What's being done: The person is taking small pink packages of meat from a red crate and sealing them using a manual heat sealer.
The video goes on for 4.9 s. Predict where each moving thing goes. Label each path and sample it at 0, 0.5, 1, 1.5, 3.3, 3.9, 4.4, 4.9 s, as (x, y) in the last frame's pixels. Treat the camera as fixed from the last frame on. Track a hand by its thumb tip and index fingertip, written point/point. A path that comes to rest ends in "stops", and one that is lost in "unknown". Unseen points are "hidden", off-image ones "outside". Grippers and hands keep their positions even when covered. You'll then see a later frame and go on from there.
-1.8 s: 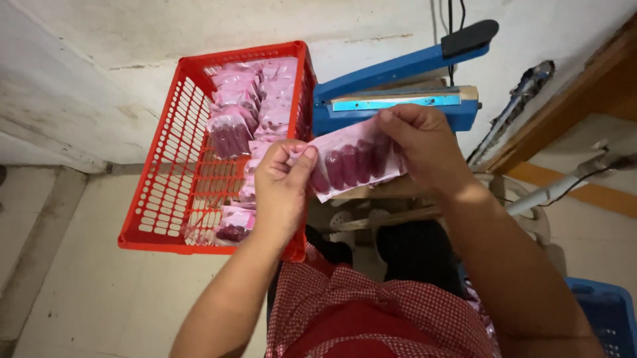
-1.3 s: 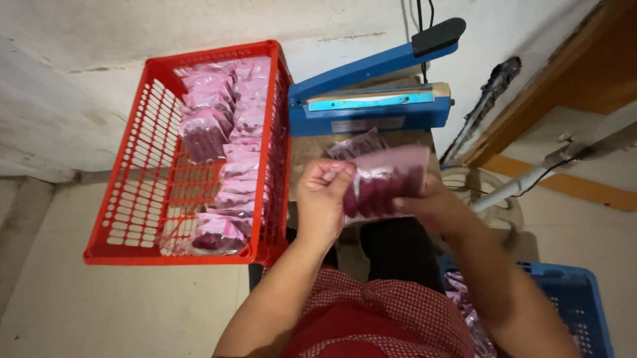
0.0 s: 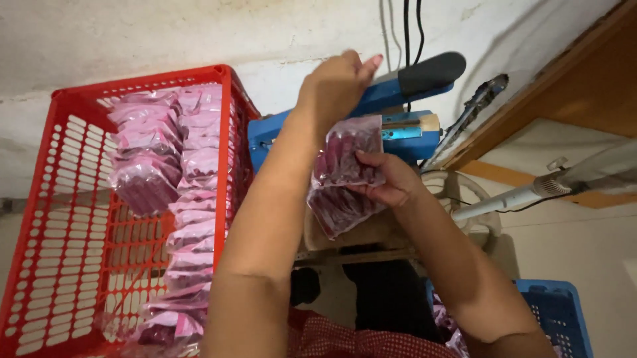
pink meat packet: (350, 153) (355, 161) (345, 155) (353, 166) (335, 206) stops
pink meat packet: (145, 186) (145, 186) (145, 186) (145, 186) (146, 187) (148, 184) (134, 210) (297, 278)
blue heat sealer lever with black grip: (370, 98) (358, 118) (368, 101) (354, 123) (360, 98) stops
left hand: (377, 57)/(357, 80) (377, 91)/(360, 107) (380, 66)/(363, 81) (373, 94)/(358, 105) (129, 212)/(126, 205) (134, 206)/(130, 194) (111, 268)/(80, 218) (254, 301)/(242, 284)
right hand: (357, 157)/(350, 150) (359, 146)/(350, 153) (358, 145)/(350, 152) (357, 151)/(349, 157) (373, 240)/(375, 206) unknown

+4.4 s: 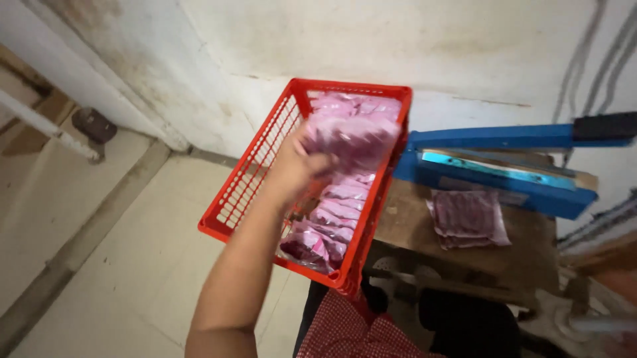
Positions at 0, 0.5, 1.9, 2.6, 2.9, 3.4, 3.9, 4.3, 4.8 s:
pink meat packet: (350, 144) (439, 234) (474, 268) (500, 232) (485, 187) (486, 181) (492, 193) (491, 187) (485, 183)
blue heat sealer lever with black grip: (527, 135) (527, 135) (527, 135) (527, 135) (527, 135) (527, 135) (509, 155) (509, 151) (522, 145)
left hand: (339, 165)/(339, 131) (411, 226)/(406, 211) (446, 247)/(437, 244) (480, 201)/(475, 203) (448, 157)/(450, 159) (529, 95)/(519, 103) (542, 136)/(518, 148) (535, 142)/(525, 144) (555, 128)/(527, 133)
right hand: (536, 276)/(554, 194) (469, 229)/(474, 224) (536, 253)/(530, 247) (502, 240)/(506, 221) (497, 194)/(493, 191) (491, 186)/(488, 184) (496, 181)/(485, 184) stops

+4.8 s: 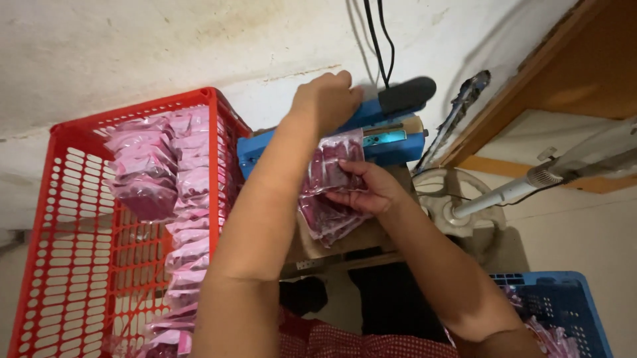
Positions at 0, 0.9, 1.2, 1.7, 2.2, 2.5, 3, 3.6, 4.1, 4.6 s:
pink meat packet: (334, 163) (331, 167) (329, 163) (277, 210) (277, 219) stops
pink meat packet: (145, 197) (145, 197) (145, 197) (145, 197) (146, 198) (149, 198) (124, 176) (288, 245) (367, 256) (343, 161)
left hand: (364, 89)/(347, 98) (331, 78)/(341, 81) (308, 33)/(316, 57) (100, 141)/(98, 141) (140, 209)/(114, 202) (144, 207)/(123, 204) (94, 196)/(77, 173) (220, 253)/(228, 253) (324, 240)/(328, 241) (287, 149)/(290, 152)
right hand: (342, 162)/(337, 166) (341, 169)/(338, 162) (338, 170)/(337, 165) (284, 217)/(287, 201) (303, 229)/(300, 203) (287, 234)/(284, 208) (254, 223)/(250, 191) (325, 190)/(322, 202) (372, 280)/(367, 248) (353, 178)/(342, 153)

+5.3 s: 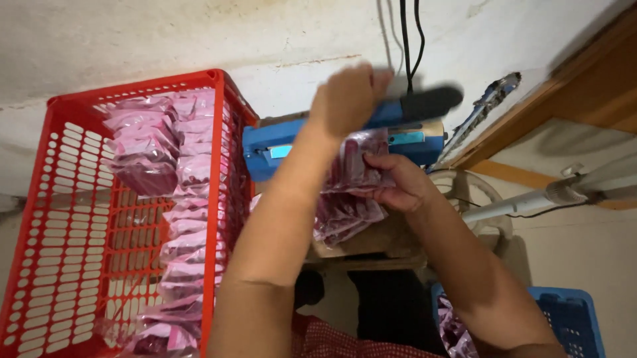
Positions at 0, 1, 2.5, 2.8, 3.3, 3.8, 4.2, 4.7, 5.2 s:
pink meat packet: (358, 161) (353, 157) (312, 197) (265, 229) (264, 241) stops
pink meat packet: (146, 174) (146, 174) (146, 174) (146, 174) (148, 179) (106, 187) (237, 267) (282, 337) (325, 328)
blue heat sealer lever with black grip: (358, 117) (364, 106) (355, 111) stops
left hand: (391, 74)/(370, 89) (383, 63)/(368, 77) (191, 72)/(187, 56) (120, 186)/(119, 186) (150, 183)/(127, 169) (117, 197)/(91, 163) (215, 272)/(197, 247) (257, 293)/(255, 284) (298, 289)/(291, 278)
right hand: (366, 159)/(356, 154) (365, 154)/(359, 154) (317, 196)/(324, 187) (288, 221)/(280, 180) (313, 251)/(302, 228) (279, 235)/(279, 195) (284, 212)/(279, 200) outside/(330, 341) (360, 345)/(374, 337)

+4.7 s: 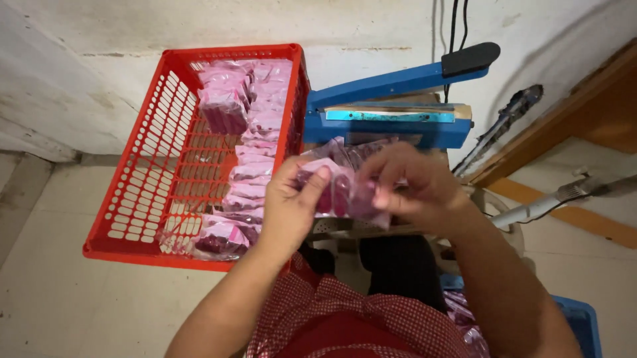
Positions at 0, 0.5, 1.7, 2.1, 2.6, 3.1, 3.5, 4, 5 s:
pink meat packet: (343, 192) (370, 202) (407, 197) (420, 172) (399, 123) (394, 126) (401, 137) (398, 139) (393, 144)
blue heat sealer lever with black grip: (404, 81) (404, 81) (404, 81) (404, 81) (404, 81) (404, 81) (401, 100) (399, 98) (394, 102)
left hand: (326, 167)/(324, 163) (350, 180)/(346, 173) (377, 177)/(379, 173) (394, 149)/(396, 152) (367, 108)/(365, 109) (386, 50)/(383, 51) (429, 78)/(418, 81) (424, 75)/(411, 87) (418, 77)/(406, 91)
right hand: (371, 204)/(377, 199) (398, 205)/(408, 206) (461, 198)/(436, 161) (415, 191)/(421, 171) (409, 127)/(405, 127) (401, 131)/(397, 129) stops

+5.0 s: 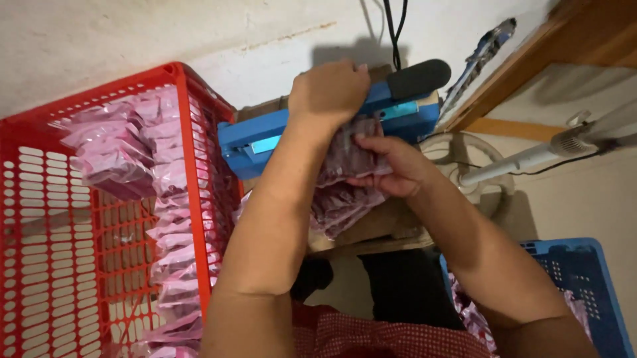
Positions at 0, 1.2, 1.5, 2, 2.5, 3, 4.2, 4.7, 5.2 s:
pink meat packet: (353, 152) (347, 145) (274, 196) (266, 212) (273, 209) stops
pink meat packet: (117, 175) (117, 175) (117, 175) (121, 178) (120, 173) (157, 233) outside (382, 348) (393, 331)
blue heat sealer lever with black grip: (338, 105) (338, 84) stops
right hand: (357, 144)/(347, 135) (346, 154)/(351, 143) (280, 210)/(292, 166) (277, 225)/(267, 205) (283, 224)/(274, 209) (249, 275)/(257, 190) outside/(417, 309) (441, 335)/(426, 319) (438, 331)/(446, 327)

